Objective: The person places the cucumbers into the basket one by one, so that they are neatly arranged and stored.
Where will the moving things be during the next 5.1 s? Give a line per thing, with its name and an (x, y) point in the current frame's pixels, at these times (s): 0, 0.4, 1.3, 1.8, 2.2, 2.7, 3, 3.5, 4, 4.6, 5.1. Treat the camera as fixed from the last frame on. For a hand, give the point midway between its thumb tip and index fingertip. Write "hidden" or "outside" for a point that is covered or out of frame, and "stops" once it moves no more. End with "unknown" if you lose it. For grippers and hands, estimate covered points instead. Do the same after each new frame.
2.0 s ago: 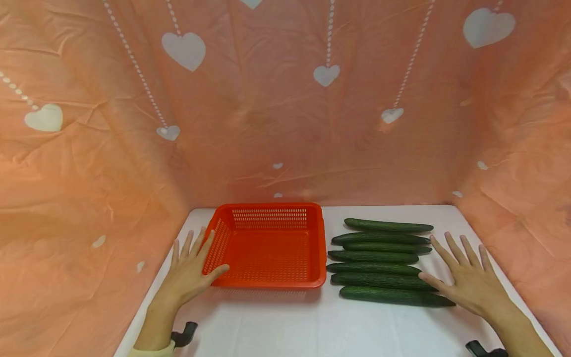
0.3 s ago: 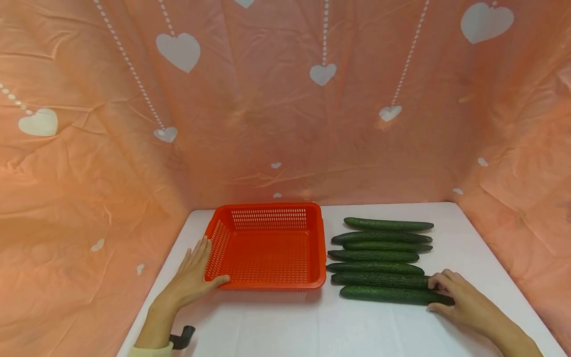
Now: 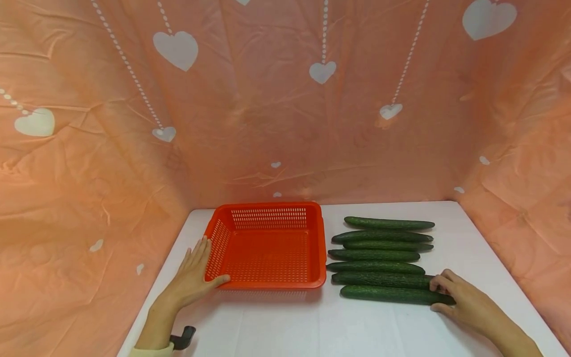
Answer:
green cucumber: (397, 295) (397, 293) (396, 286) (396, 274) (391, 259) (354, 246) (333, 244) (300, 249) (268, 258) (257, 269) (264, 274)
right hand: (428, 302) (429, 301) (418, 289) (420, 276) (412, 263) (377, 250) (353, 246) (316, 251) (283, 257) (269, 267) (290, 266)

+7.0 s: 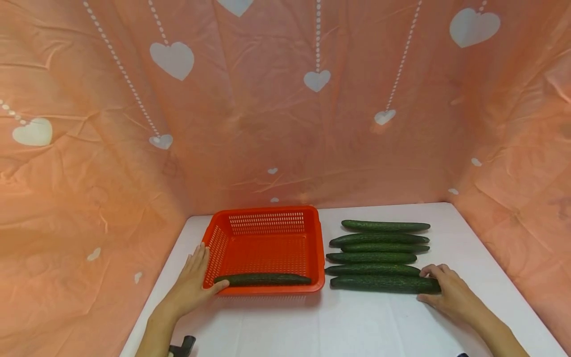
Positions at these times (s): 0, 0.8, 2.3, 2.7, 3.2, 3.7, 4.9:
green cucumber: (387, 284) (386, 282) (374, 249) (341, 247) (302, 244) (276, 244) (260, 258)
right hand: (415, 288) (410, 283) (399, 254) (365, 249) (324, 245) (295, 241) (276, 254)

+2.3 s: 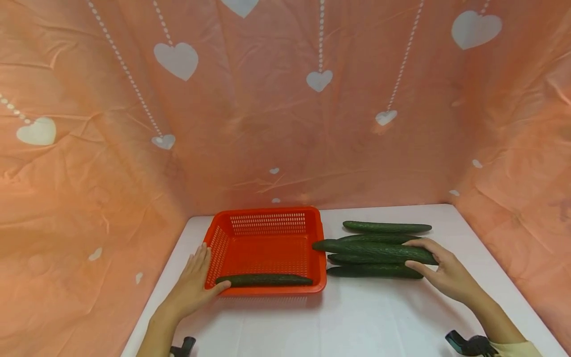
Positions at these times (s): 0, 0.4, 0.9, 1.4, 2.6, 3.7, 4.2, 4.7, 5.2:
green cucumber: (377, 251) (343, 249) (304, 245) (278, 245) (261, 258) (270, 258) stops
right hand: (401, 255) (367, 250) (326, 247) (297, 242) (278, 254) (292, 249) (339, 248) (375, 261) (395, 270)

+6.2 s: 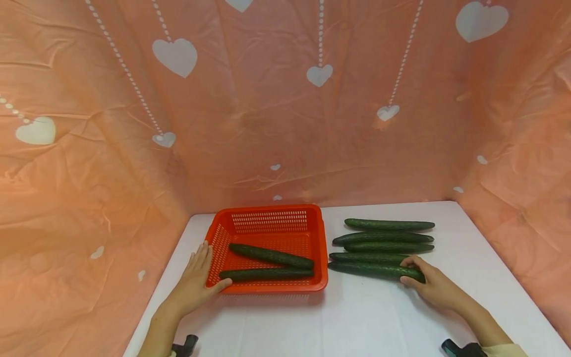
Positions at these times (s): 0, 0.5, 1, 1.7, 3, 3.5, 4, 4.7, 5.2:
green cucumber: (377, 270) (382, 263) (387, 240) (339, 223) (262, 250) (256, 258) (266, 264) stops
right hand: (396, 274) (402, 265) (408, 247) (360, 227) (276, 248) (268, 254) (281, 240) (335, 241) (380, 253)

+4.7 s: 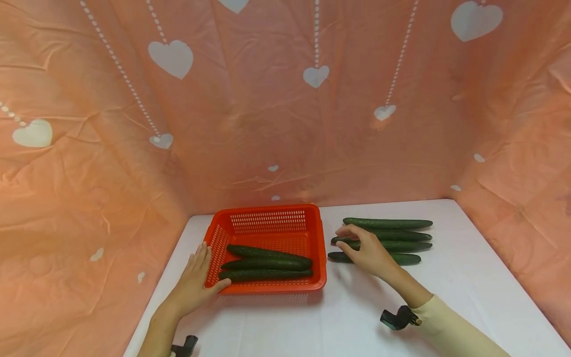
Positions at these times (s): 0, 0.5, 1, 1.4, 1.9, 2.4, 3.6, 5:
green cucumber: (375, 258) (375, 258) (375, 259) (375, 259) (374, 258) (375, 256) (377, 227) (295, 220)
right hand: (333, 241) (378, 252) (395, 261) (397, 263) (397, 261) (396, 257) (400, 232) (311, 218)

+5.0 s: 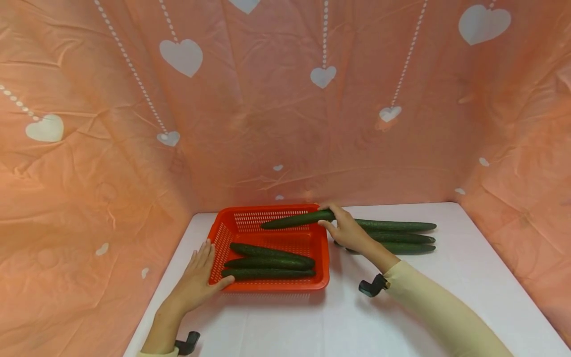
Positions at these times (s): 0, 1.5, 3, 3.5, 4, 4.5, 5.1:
green cucumber: (299, 219) (269, 238) (276, 243) stops
right hand: (314, 218) (281, 226) (351, 232) (383, 240) (403, 247) (406, 256) (405, 248)

